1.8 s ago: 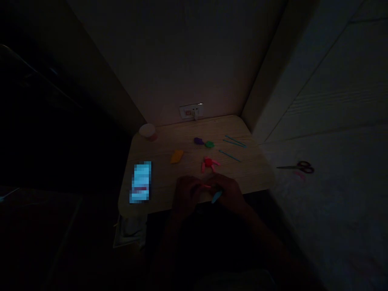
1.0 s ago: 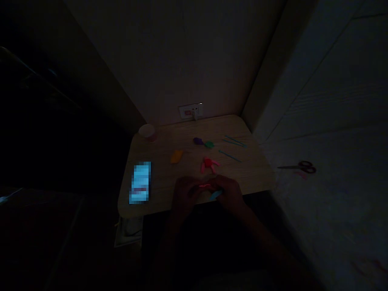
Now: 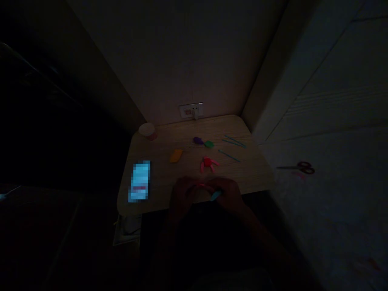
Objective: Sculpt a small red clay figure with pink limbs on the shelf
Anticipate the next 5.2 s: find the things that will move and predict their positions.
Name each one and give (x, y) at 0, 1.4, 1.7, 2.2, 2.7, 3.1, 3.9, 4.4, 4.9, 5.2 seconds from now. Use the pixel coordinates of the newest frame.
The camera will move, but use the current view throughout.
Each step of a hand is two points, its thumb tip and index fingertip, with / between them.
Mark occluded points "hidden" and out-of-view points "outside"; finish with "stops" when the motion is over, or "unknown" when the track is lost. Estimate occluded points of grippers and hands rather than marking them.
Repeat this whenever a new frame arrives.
light blue sculpting knife: (216, 195) (216, 193) (217, 193) (217, 192) (216, 193) (215, 193) (217, 186) (219, 188) (218, 191) (217, 190)
left hand: (200, 184)/(203, 184) (206, 189)/(205, 188) (205, 189)/(204, 186) (202, 188)/(204, 186) (204, 189)/(203, 188) (204, 188)/(206, 187) (209, 185)/(207, 185) (207, 185)/(205, 184) (202, 182)/(199, 182) (206, 185)/(203, 185)

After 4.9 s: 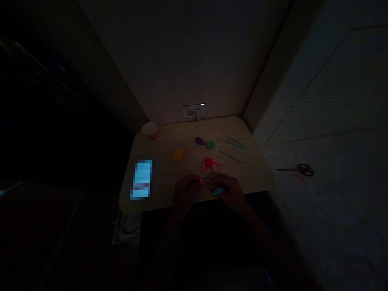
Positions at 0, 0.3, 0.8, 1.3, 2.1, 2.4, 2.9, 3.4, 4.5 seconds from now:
light blue sculpting knife: (219, 191) (218, 190) (219, 190) (219, 192) (215, 195) (223, 183) (217, 185) (214, 189) (213, 187)
small pink clay piece: (202, 180) (204, 185) (207, 186) (206, 186) (208, 185) (208, 182) stops
left hand: (203, 182)/(201, 182) (208, 185)/(204, 185) (208, 189)/(204, 184) (207, 188)/(205, 188) (208, 185)/(214, 182) (203, 185)/(205, 175) (208, 185)/(208, 183) (206, 187)/(206, 187) (206, 185)/(206, 185)
right hand: (210, 188)/(207, 185) (206, 190)/(207, 186) (210, 190)/(207, 188) (210, 190)/(208, 189) (215, 192)/(211, 189) (222, 186)/(223, 184) (222, 186)/(222, 190) (217, 188)/(218, 193) (217, 189)/(217, 194)

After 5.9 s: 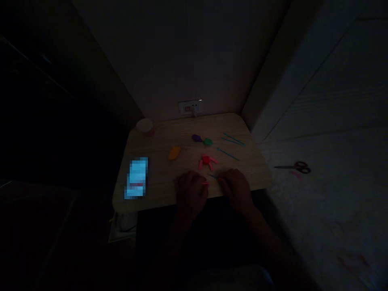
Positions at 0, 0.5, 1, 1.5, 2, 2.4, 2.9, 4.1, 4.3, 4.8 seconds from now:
light blue sculpting knife: (216, 177) (215, 181) (214, 179) (216, 186) (213, 187) (213, 185) (217, 182) (212, 185) (212, 183) (212, 181)
right hand: (220, 178)/(218, 180) (217, 183)/(210, 183) (219, 181)/(213, 181) (225, 189)/(217, 188) (218, 189)/(211, 189) (217, 187)/(211, 187) (223, 183)/(218, 184) (212, 173)/(218, 180) (213, 172)/(217, 180) (212, 168)/(218, 178)

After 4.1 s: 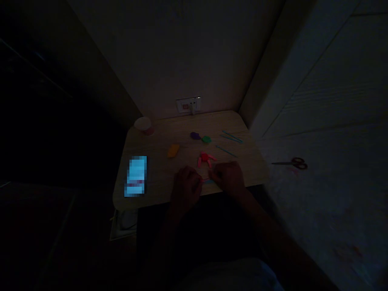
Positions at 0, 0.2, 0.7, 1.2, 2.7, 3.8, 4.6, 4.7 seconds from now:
right hand: (211, 171)/(216, 177) (211, 169)/(216, 177) (211, 165)/(216, 175) (211, 170)/(215, 177) (214, 182)/(216, 184) (219, 179)/(220, 182) stops

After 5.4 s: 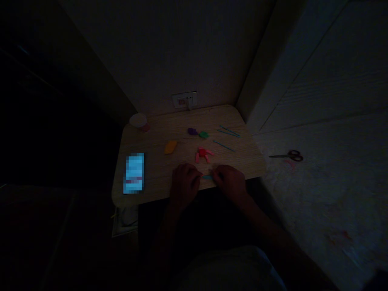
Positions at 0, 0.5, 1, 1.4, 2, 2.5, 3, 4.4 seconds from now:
light blue sculpting knife: (210, 177) (210, 176) (210, 176) (210, 175) (212, 169) (210, 178) (211, 172) (210, 173)

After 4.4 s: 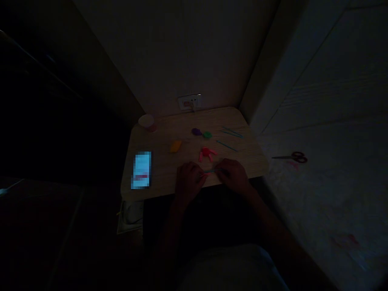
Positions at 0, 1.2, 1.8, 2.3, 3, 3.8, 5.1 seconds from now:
small pink clay piece: (205, 175) (207, 174) (204, 175) (205, 174) (204, 174) (205, 171) (199, 166)
left hand: (207, 175)/(203, 175) (204, 177)/(204, 174) (204, 177)/(204, 175) (204, 177)/(204, 175) (202, 178)/(203, 176) (203, 174)/(202, 172) (197, 170)/(196, 170)
right hand: (217, 171)/(214, 171) (219, 169)/(218, 169) (216, 163)/(219, 170) (217, 163)/(218, 169) (216, 163)/(218, 169) (218, 167)/(216, 168) (221, 169)/(222, 171)

